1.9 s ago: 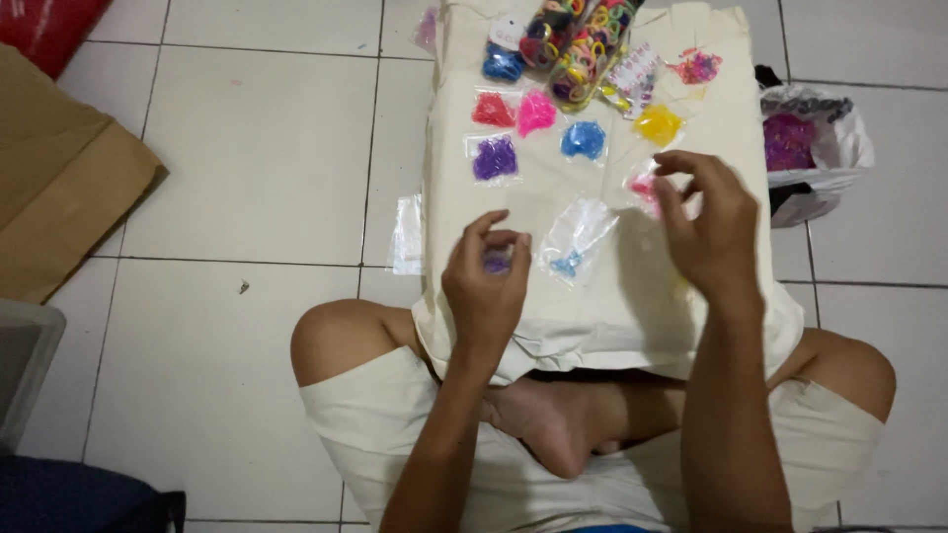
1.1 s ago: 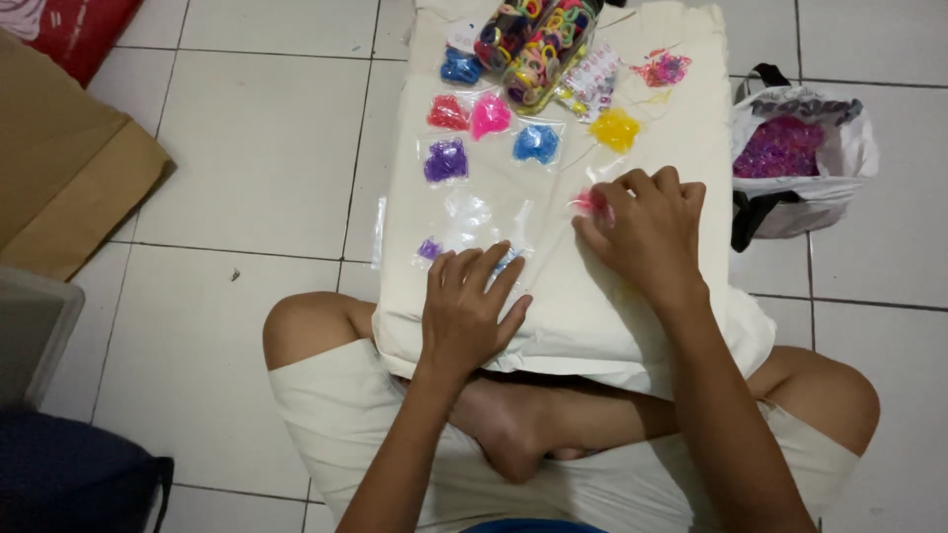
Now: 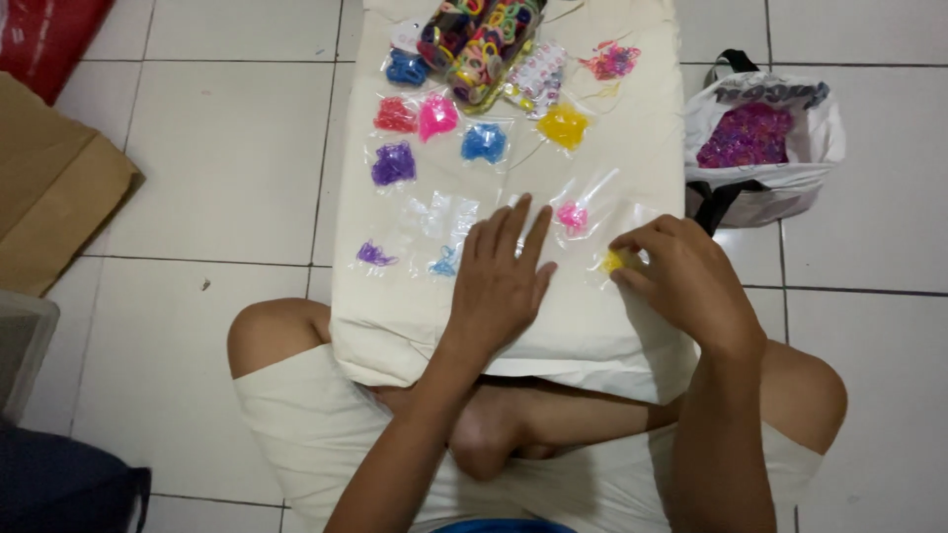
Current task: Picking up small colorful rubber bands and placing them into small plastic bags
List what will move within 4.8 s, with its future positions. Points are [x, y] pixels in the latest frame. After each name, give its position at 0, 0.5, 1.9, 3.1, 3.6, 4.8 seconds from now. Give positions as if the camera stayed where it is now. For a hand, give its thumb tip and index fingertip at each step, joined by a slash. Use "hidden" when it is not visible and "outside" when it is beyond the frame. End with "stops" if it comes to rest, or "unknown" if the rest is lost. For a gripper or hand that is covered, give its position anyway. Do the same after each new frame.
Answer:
small clear bag with a few pink rubber bands: [579, 206] [575, 238] [556, 246] stops
small clear bag with a few yellow rubber bands: [618, 255] [617, 246] [617, 245] [613, 238] [630, 232] [609, 238]
tiny yellow rubber band: hidden hidden [618, 94] [628, 191] [656, 185] [634, 226]
left hand: [555, 257]/[549, 206] [572, 265]/[566, 238] [594, 295]/[589, 232] [606, 222]/[610, 194] [613, 214]/[609, 197] [631, 221]/[622, 215]
right hand: [620, 280]/[618, 251] [621, 272]/[617, 245] [617, 98]/[611, 91] [631, 185]/[632, 184] [670, 184]/[665, 184] [638, 229]/[636, 230]

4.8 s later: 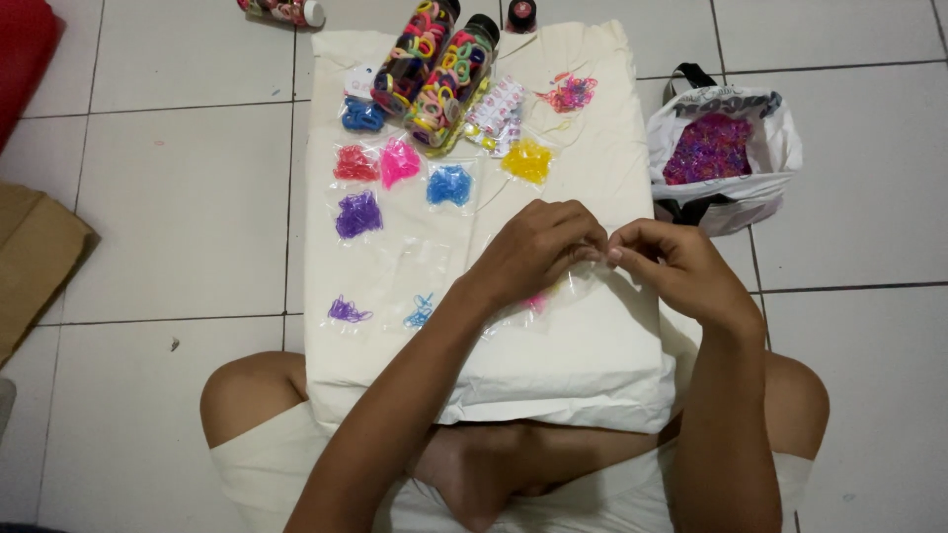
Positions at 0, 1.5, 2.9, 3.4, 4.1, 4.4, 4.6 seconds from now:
small clear bag with a few yellow rubber bands: [585, 269] [589, 286] [570, 288] [567, 292] stops
left hand: [604, 256]/[596, 249] [594, 251]/[578, 242] [595, 251]/[580, 245] [598, 252]/[581, 248] [599, 254]/[590, 252] stops
right hand: [613, 258]/[611, 259] [562, 132]/[564, 125] [613, 264]/[608, 255] [614, 270]/[608, 262] [616, 265]/[615, 251] [609, 265]/[610, 257] [617, 271]/[613, 257]

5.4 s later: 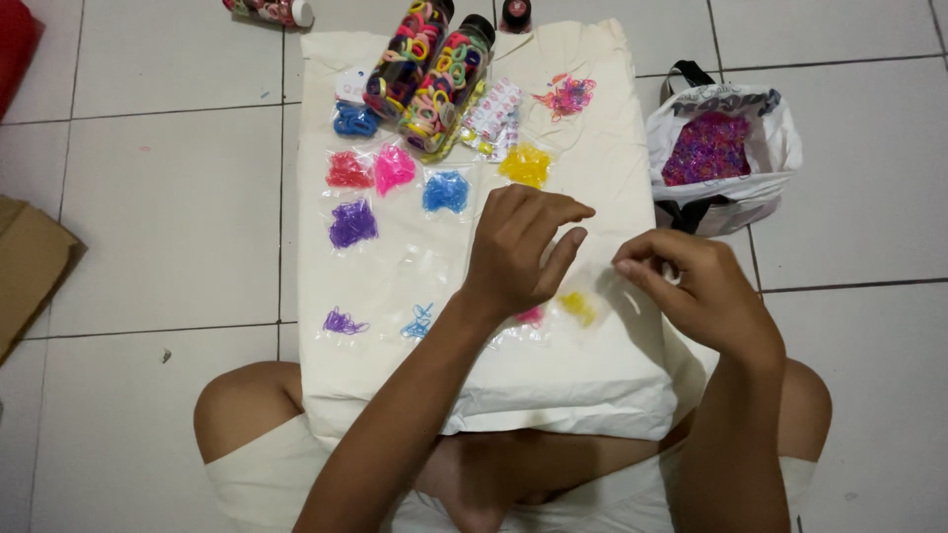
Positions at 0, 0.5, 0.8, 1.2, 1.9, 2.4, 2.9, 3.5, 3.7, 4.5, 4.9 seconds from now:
left hand: [587, 231]/[590, 211] [572, 227]/[580, 216] [495, 368]/[492, 374] [387, 450]/[381, 434] [392, 423]/[387, 406] [516, 299]/[493, 257] [517, 297]/[498, 258] [517, 299]/[498, 260] [518, 297]/[491, 249] [514, 293]/[489, 254] [509, 289]/[486, 254]
right hand: [625, 265]/[627, 261] [572, 151]/[583, 93] [579, 176]/[596, 125] [635, 242]/[655, 219] [594, 100]/[571, 83] [572, 134]/[563, 109] [576, 114]/[575, 113] [564, 125]/[566, 119] [566, 122]/[570, 120] [584, 139]/[582, 130] [594, 142]/[592, 133]

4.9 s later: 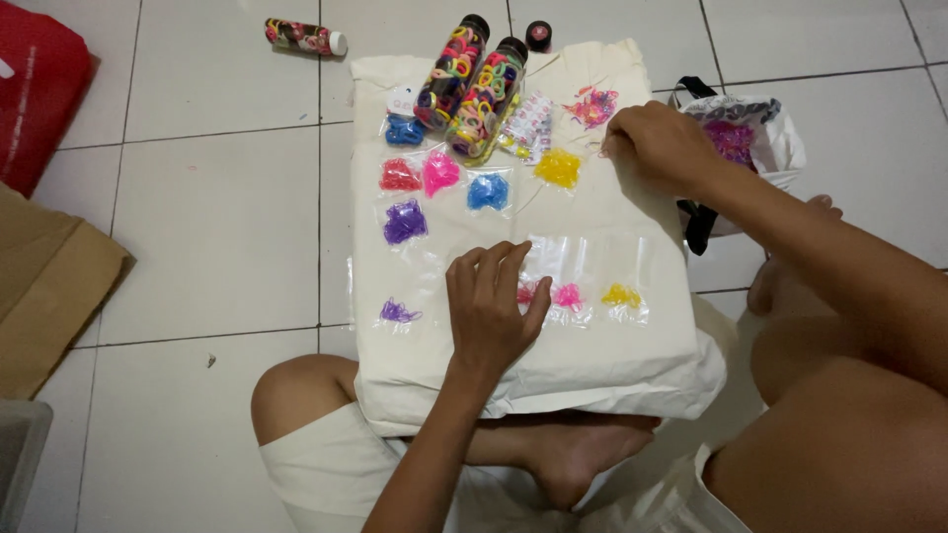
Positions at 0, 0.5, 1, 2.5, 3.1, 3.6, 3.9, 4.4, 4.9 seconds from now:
small clear bag with a few purple rubber bands: [404, 289] [404, 289] [404, 289] [404, 289] [404, 289] [404, 289] [404, 288] [404, 286] [366, 317]
tiny red rubber band: [604, 151] [600, 147] [566, 202] hidden hidden hidden hidden hidden hidden
left hand: [548, 276]/[527, 244] [428, 287]/[409, 273] [544, 307]/[501, 271] [522, 301]/[488, 273] [523, 304]/[489, 274] [514, 302]/[473, 268] [444, 291]/[429, 258] [399, 298]/[351, 269] [378, 303]/[355, 296]
right hand: [616, 145]/[613, 137] [613, 155]/[616, 146] [578, 198]/[575, 190] [606, 146]/[605, 140] [612, 146]/[614, 144] [628, 162]/[622, 159] [587, 205]/[588, 198] [577, 218]/[585, 215] [572, 220]/[577, 217]

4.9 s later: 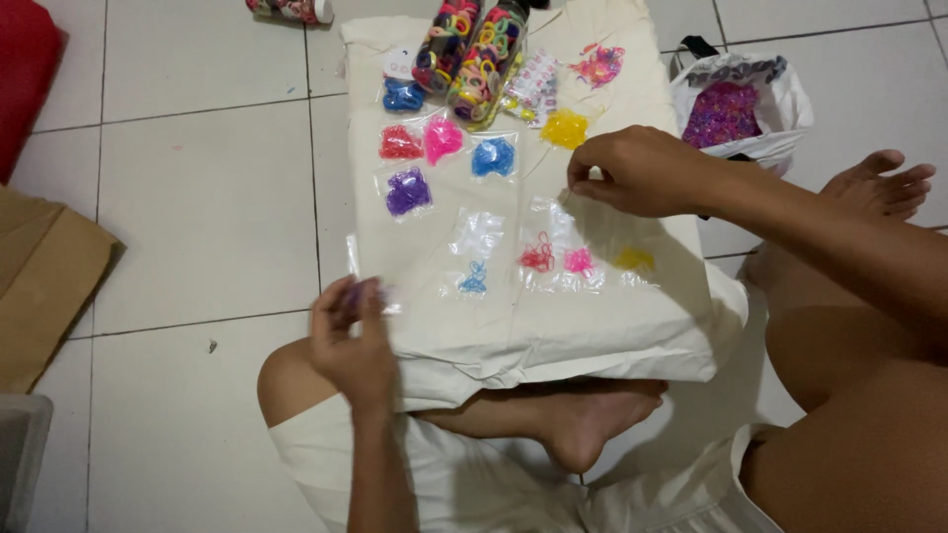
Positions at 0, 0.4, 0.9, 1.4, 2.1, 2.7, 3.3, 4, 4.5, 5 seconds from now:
small clear bag with a few purple rubber bands: [370, 296] [489, 267] [489, 265] [501, 289] [500, 289] [437, 264] [426, 255] stops
small clear bag with a few red rubber bands: [538, 241] [541, 245] [539, 244] [541, 262] [545, 232] stops
small clear bag with a few yellow rubber bands: [634, 243] [634, 243] [634, 243] [634, 243] [634, 243] [634, 243] [642, 241] [641, 239] [644, 223] [643, 180]
left hand: [384, 281]/[359, 275] [495, 263]/[479, 244] [497, 264]/[484, 243] [523, 287]/[508, 254] [514, 286]/[486, 247] [471, 256]/[422, 227] [637, 268]/[594, 217] [640, 266]/[592, 216] [635, 266]/[590, 220] [625, 270]/[586, 217]
right hand: [581, 191]/[586, 188] [564, 219]/[565, 215] [549, 222]/[552, 225] [561, 272]/[528, 263] [617, 111]/[614, 110] [648, 173]/[649, 173] [658, 210]/[659, 210] [653, 203]/[660, 216] [646, 193]/[651, 190] [631, 95]/[622, 76]

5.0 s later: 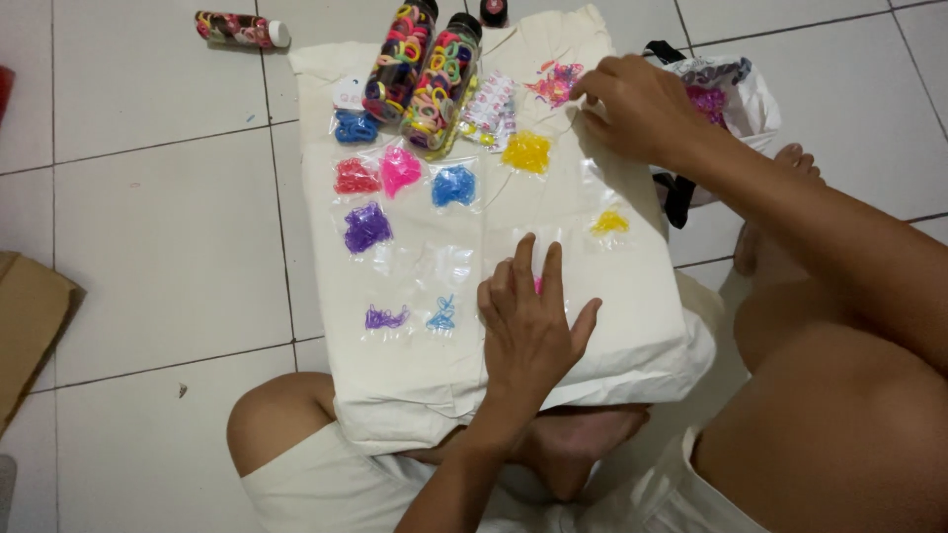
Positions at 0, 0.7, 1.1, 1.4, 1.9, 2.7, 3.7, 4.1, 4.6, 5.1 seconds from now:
tiny orange-red rubber band: hidden hidden hidden hidden hidden [568, 86] [583, 142] [585, 148] [553, 203] [529, 225]
left hand: [594, 298]/[549, 247] [594, 299]/[552, 246] [596, 301]/[553, 247] [596, 303]/[554, 248] [597, 303]/[553, 246] [594, 307]/[557, 253] [592, 312]/[569, 273] [500, 292]/[473, 266] [517, 295]/[484, 275] [518, 294]/[485, 275]
right hand: [591, 114]/[581, 96] [538, 75]/[541, 71] [554, 52]/[560, 50] [551, 53]/[554, 54] [552, 59]/[557, 53] [580, 88]/[585, 86] [593, 128]/[598, 125] [600, 146]/[604, 144] [557, 204]/[571, 195] [536, 226]/[545, 224]

